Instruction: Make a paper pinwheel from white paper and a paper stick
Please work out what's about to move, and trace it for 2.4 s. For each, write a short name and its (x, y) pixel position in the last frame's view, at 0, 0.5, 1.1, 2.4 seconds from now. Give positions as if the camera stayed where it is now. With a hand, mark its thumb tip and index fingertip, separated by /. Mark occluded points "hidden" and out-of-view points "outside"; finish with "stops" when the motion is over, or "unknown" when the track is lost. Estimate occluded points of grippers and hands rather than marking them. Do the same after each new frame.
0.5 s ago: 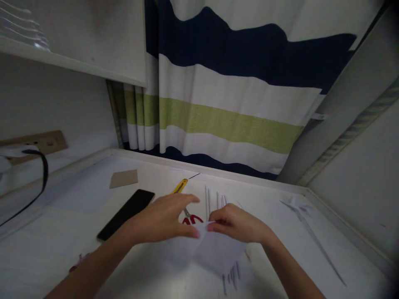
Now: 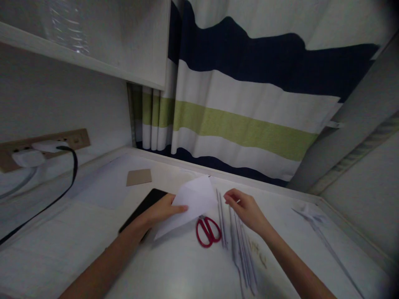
folded white paper: (190, 203) (180, 193) (199, 203) (197, 186)
red-handled scissors: (206, 227) (199, 224) (255, 244) (231, 241)
left hand: (189, 210)/(190, 211) (180, 197)/(180, 199) (200, 210)/(199, 210) (199, 205)/(199, 207)
right hand: (222, 199)/(221, 200) (203, 230)/(203, 223) (236, 258)/(236, 247) (221, 251)/(220, 247)

